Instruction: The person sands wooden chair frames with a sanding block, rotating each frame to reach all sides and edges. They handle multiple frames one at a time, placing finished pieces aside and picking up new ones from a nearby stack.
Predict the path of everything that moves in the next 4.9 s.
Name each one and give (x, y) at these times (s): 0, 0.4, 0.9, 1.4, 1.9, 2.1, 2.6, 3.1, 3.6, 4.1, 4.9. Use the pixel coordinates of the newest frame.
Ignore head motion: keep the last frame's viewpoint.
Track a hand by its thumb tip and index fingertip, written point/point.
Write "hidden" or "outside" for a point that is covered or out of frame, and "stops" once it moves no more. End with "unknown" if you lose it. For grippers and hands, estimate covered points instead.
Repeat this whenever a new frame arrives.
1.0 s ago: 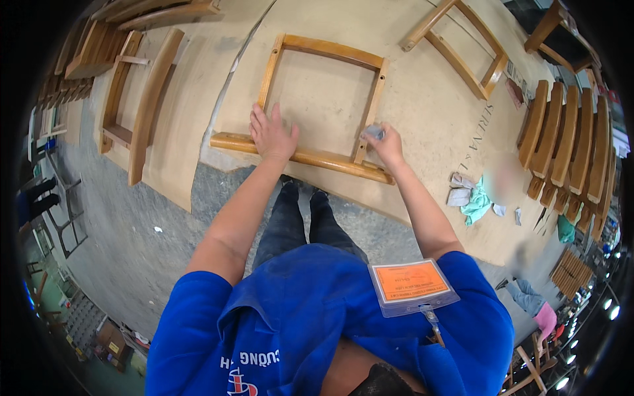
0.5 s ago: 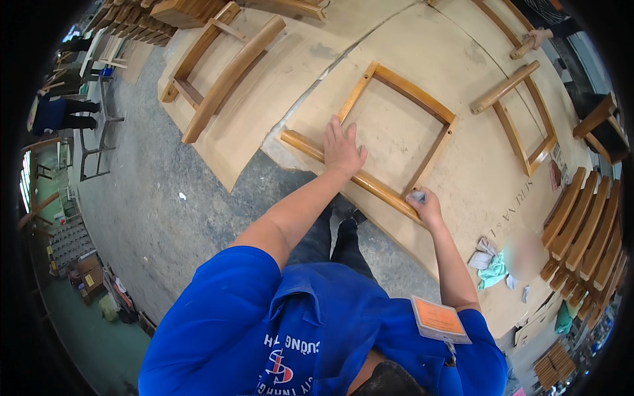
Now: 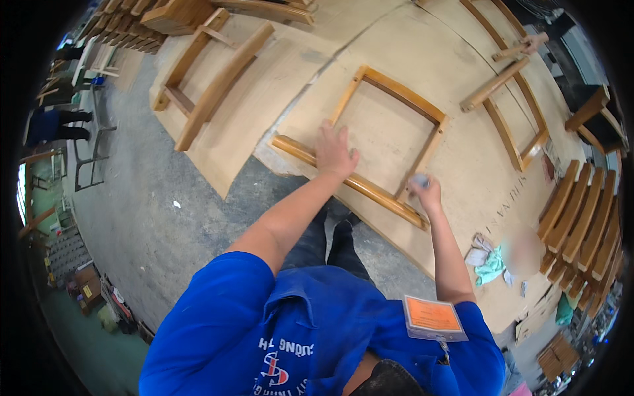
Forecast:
gray sanding block: (420, 181) (423, 170) (422, 174) (383, 233) (443, 187) (425, 202) (419, 209) (424, 191) (427, 183) (425, 199) (441, 172)
left hand: (354, 151)/(342, 126) (352, 151)/(341, 125) (352, 149)/(341, 122) (333, 119)/(336, 112) (348, 124)/(334, 109) (349, 126)/(335, 116) (349, 123)/(338, 118) (347, 123)/(338, 113) (345, 121)/(336, 113) (348, 123)/(338, 116) (349, 125)/(338, 118)
right hand: (407, 184)/(414, 178) (410, 175)/(419, 172) (408, 181)/(415, 180) (371, 235)/(375, 225) (432, 189)/(441, 187) (417, 202)/(426, 201) (414, 204)/(427, 203) (415, 196)/(427, 197) (417, 188)/(428, 189) (415, 196)/(426, 197) (433, 168)/(444, 175)

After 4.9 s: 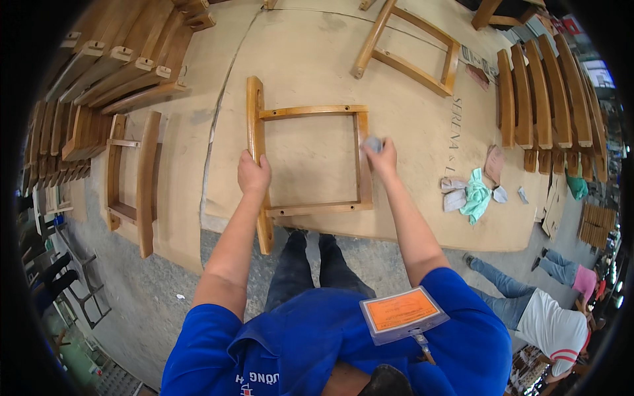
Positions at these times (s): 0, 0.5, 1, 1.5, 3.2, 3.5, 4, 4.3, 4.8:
wooden chair side frame: (305, 161) (308, 161) (308, 160) (307, 160) (284, 186) stops
gray sanding block: (372, 146) (376, 123) (366, 112) (371, 107) (372, 196) (346, 175) (350, 177) (344, 168) (319, 136)
left hand: (263, 157)/(252, 156) (264, 157)/(253, 156) (264, 157)/(253, 156) (264, 157)/(253, 155) (258, 158)/(249, 148) (258, 156)/(250, 145) stops
right hand: (362, 147)/(378, 146) (364, 126)/(381, 122) (356, 121)/(376, 117) (360, 115)/(378, 112) (361, 204)/(368, 195) (337, 181)/(345, 172) (340, 182)/(350, 172) (331, 171)/(342, 161) (309, 143)/(320, 131)

